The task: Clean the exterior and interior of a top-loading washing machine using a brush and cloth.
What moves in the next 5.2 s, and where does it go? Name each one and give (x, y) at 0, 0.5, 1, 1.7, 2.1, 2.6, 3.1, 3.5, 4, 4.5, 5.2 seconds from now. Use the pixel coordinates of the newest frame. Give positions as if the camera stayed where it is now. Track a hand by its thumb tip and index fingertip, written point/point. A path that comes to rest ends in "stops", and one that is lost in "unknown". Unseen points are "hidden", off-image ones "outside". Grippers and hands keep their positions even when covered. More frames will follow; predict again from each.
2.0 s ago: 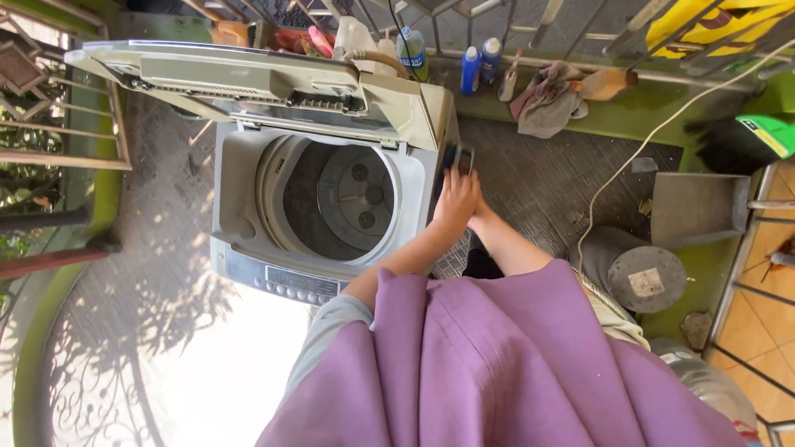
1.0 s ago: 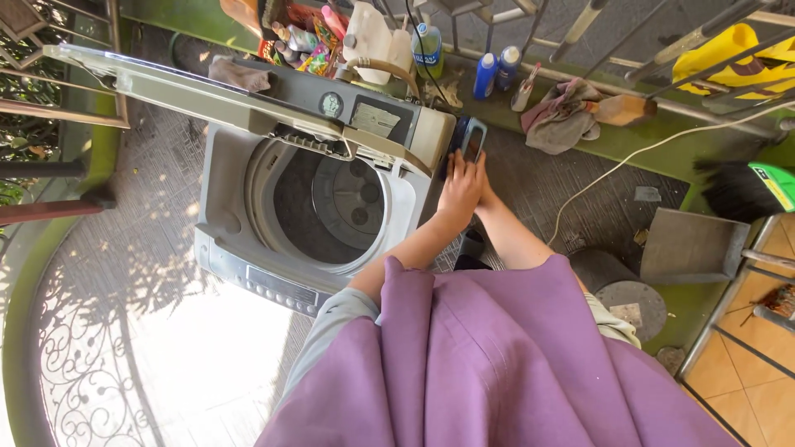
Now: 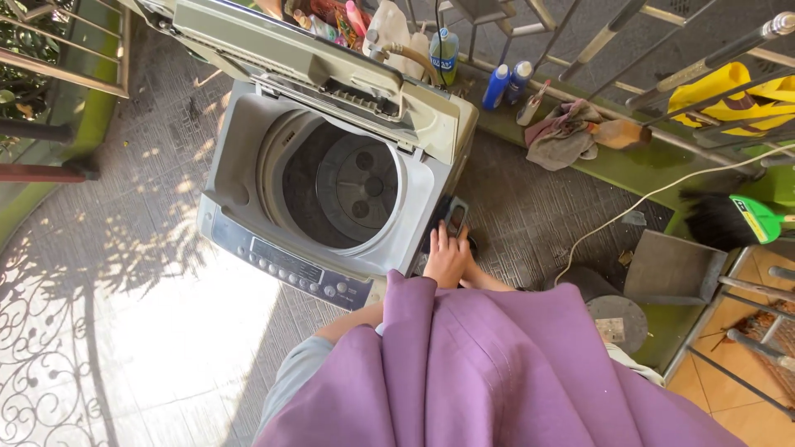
blue scrub brush: (452, 220) (426, 194) (414, 177) (397, 230) (410, 240) (407, 239) (411, 245) (404, 263) (391, 282) (371, 313) (340, 302)
left hand: (460, 251)/(465, 220) (442, 254)/(444, 228) (436, 235)/(418, 198) (431, 259)/(413, 233) (439, 273)/(425, 246) (441, 280)/(427, 256) (432, 290)/(420, 263) (425, 314)/(415, 287) (409, 330)/(402, 307) (391, 348)/(386, 322) (346, 289)/(352, 279)
right hand: (455, 223)/(449, 211) (441, 212)/(438, 182) (426, 197)/(426, 174) (410, 241)/(406, 219) (422, 256)/(418, 224) (429, 259)/(428, 225) (428, 265)/(427, 234) (421, 287)/(424, 250) (401, 312)/(399, 269) (383, 330)/(351, 308) (344, 326)/(329, 319)

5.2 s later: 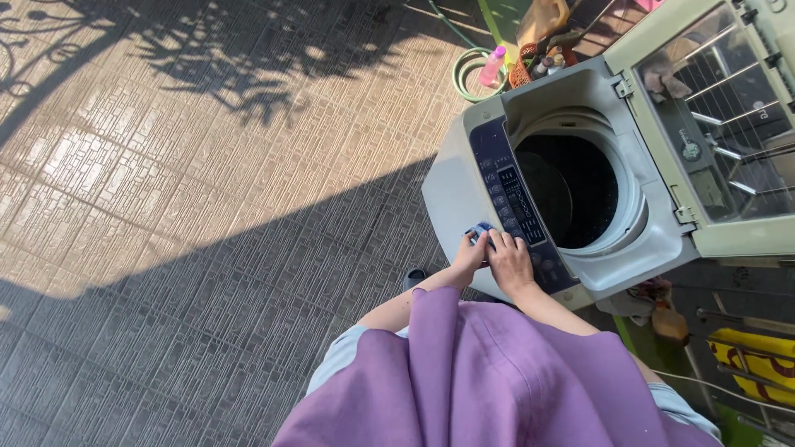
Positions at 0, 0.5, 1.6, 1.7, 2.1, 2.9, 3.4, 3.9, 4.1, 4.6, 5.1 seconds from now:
blue scrub brush: (483, 238) (489, 268) (475, 284) (465, 245) (476, 216) (479, 180) (466, 144) (460, 110) (464, 104) (461, 93) (465, 109)
left hand: (488, 234)/(480, 232) (485, 260)/(492, 264) (475, 265)/(476, 264) (466, 241)/(470, 243) (475, 214)/(481, 209) (478, 179)/(487, 175) (463, 147)/(470, 147) (456, 116)/(461, 118) (460, 103)/(462, 108) (468, 84)/(467, 90) (473, 98)/(470, 113)
right hand: (493, 256)/(487, 241) (498, 285)/(488, 269) (488, 283)/(484, 274) (483, 259)/(476, 248) (492, 224)/(484, 210) (492, 168)/(486, 159) (478, 142)/(471, 129) (469, 118)/(464, 96) (463, 118)/(469, 95) (458, 103)/(473, 83) (465, 106)/(480, 96)

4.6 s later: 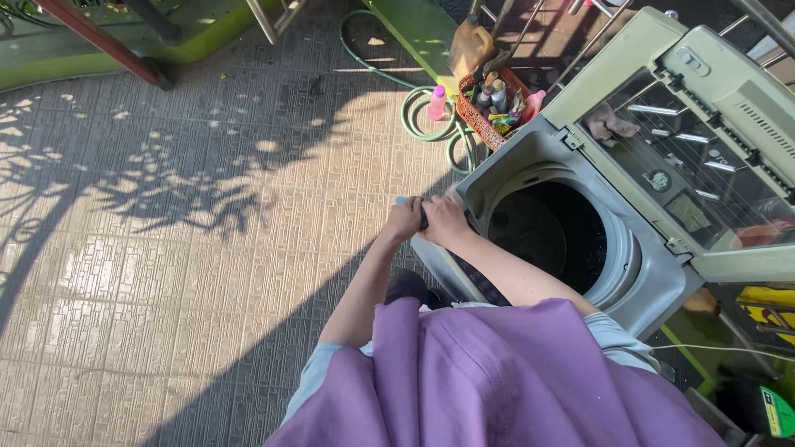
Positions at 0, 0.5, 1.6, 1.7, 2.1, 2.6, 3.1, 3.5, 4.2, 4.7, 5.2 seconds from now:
blue scrub brush: (416, 212) (425, 218) hidden hidden (502, 128) (538, 140) (536, 160) (533, 172) (515, 189) (549, 237) (590, 295)
left hand: (419, 197)/(420, 195) (429, 200)/(431, 209) (472, 152)/(473, 160) (475, 146)/(477, 155) (499, 136)/(504, 137) (524, 161)/(549, 152) (519, 167)/(541, 164) (518, 174)/(540, 173) (513, 205)/(522, 203) (538, 241)/(544, 244) (590, 297)/(595, 297)
right hand: (417, 232)/(424, 208) (424, 228)/(435, 211) (462, 171)/(473, 163) (465, 166)/(476, 158) (485, 143)/(500, 128) (508, 164)/(541, 166) (502, 168)/(528, 176) (501, 176)/(523, 182) (484, 206)/(510, 214) (528, 241)/(536, 251) (583, 298)/(586, 307)

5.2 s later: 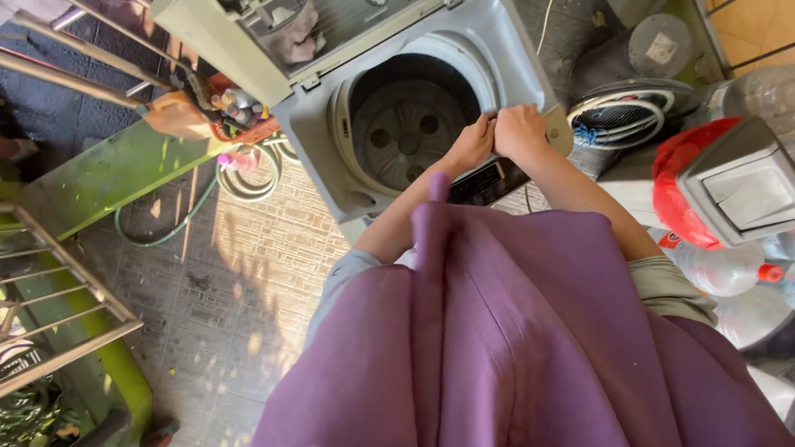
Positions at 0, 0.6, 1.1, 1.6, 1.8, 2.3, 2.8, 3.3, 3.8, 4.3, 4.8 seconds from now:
blue scrub brush: (493, 122) (527, 104) (546, 101) outside outside (490, 164) (463, 174) (474, 77) (414, 23) (423, 3) (423, 3)
washing machine lid with glass window: (317, 25) (317, 25) (317, 25) outside (387, 8) (415, 118) (403, 130) stops
grey cleaning cloth: (293, 36) (293, 36) (293, 36) (293, 36) (293, 36) (293, 36) (293, 36) (293, 36) (293, 36) (302, 87) (359, 145)
left hand: (495, 123)/(496, 112) (538, 134)/(533, 101) (543, 117)/(544, 84) outside (399, 13)/outside (455, 182)/(428, 168) (446, 192)/(427, 192) (429, 164)/(417, 159) (356, 106)/(330, 94) (304, 99)/(292, 97) (328, 146)/(336, 145)
right hand: (496, 133)/(506, 129) (542, 134)/(549, 104) (545, 121)/(554, 95) outside outside (494, 196)/(490, 152) (470, 202)/(467, 167) (487, 110)/(492, 84) (440, 34)/(415, 0) (400, 104)/(388, 73) (358, 123)/(357, 119)

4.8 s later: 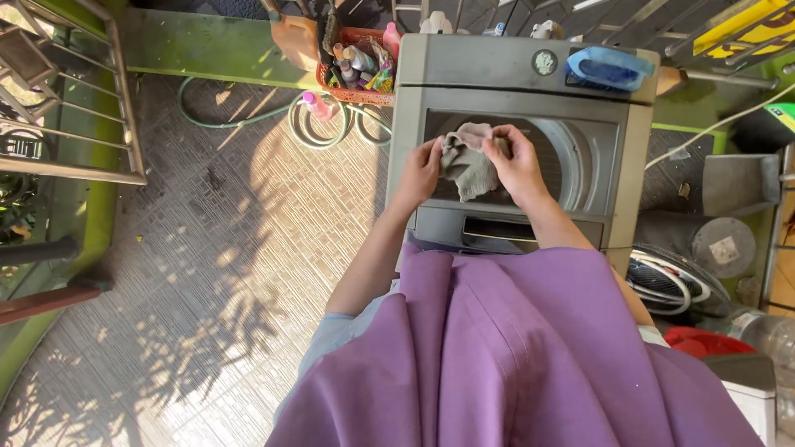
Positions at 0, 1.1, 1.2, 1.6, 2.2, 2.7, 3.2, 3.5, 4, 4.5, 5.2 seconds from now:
grey cleaning cloth: (471, 159) (443, 165) (440, 184) (426, 163) (424, 146) (447, 146) (485, 134) (517, 138) (583, 140) (626, 145) (649, 100)
left hand: (442, 141)/(446, 143) (438, 208)/(432, 176) (437, 225)/(428, 192) (430, 204)/(421, 173) (426, 187)/(414, 155) (438, 181)/(434, 152) (471, 167)/(470, 137) (500, 175)/(503, 142) (551, 175)/(559, 145) (589, 181)/(597, 151) (617, 139)/(622, 108)
right hand: (485, 142)/(484, 136) (444, 207)/(440, 179) (440, 221)/(436, 194) (431, 206)/(433, 180) (421, 184)/(424, 150) (447, 163)/(446, 136) (473, 157)/(478, 129) (504, 166)/(513, 137) (559, 166)/(570, 137) (591, 174)/(615, 144) (625, 128)/(640, 96)

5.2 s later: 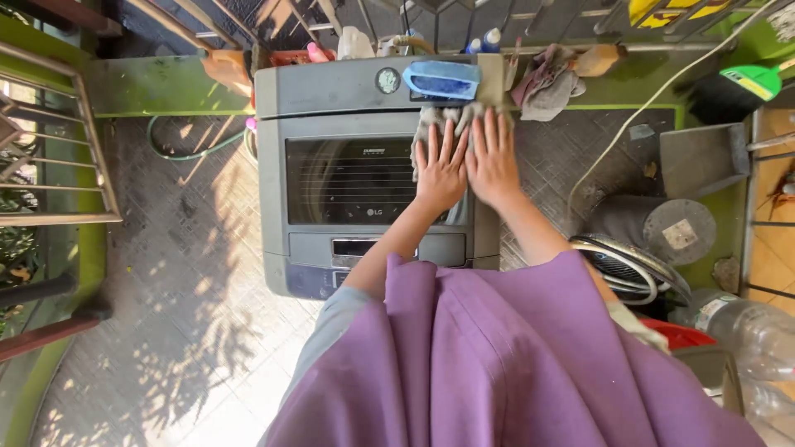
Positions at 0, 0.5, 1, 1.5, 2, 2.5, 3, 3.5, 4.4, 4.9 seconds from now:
grey cleaning cloth: (460, 129) (456, 136) (452, 150) (430, 192) (362, 185) (347, 174) (343, 195) (319, 198) (299, 156) (298, 158)
left hand: (465, 161)/(465, 130) (455, 176)/(452, 147) (445, 192)/(447, 162) (418, 231)/(423, 201) (368, 226)/(357, 197) (345, 216)/(343, 188) (336, 234)/(337, 208) (318, 238)/(304, 210) (304, 192)/(293, 163) (312, 201)/(299, 172)
right hand: (468, 151)/(478, 117) (459, 161)/(462, 131) (455, 179)/(461, 143) (434, 216)/(436, 185) (373, 217)/(366, 187) (356, 212)/(352, 182) (341, 230)/(338, 200) (322, 233)/(320, 203) (299, 179)/(309, 144) (294, 178)/(298, 143)

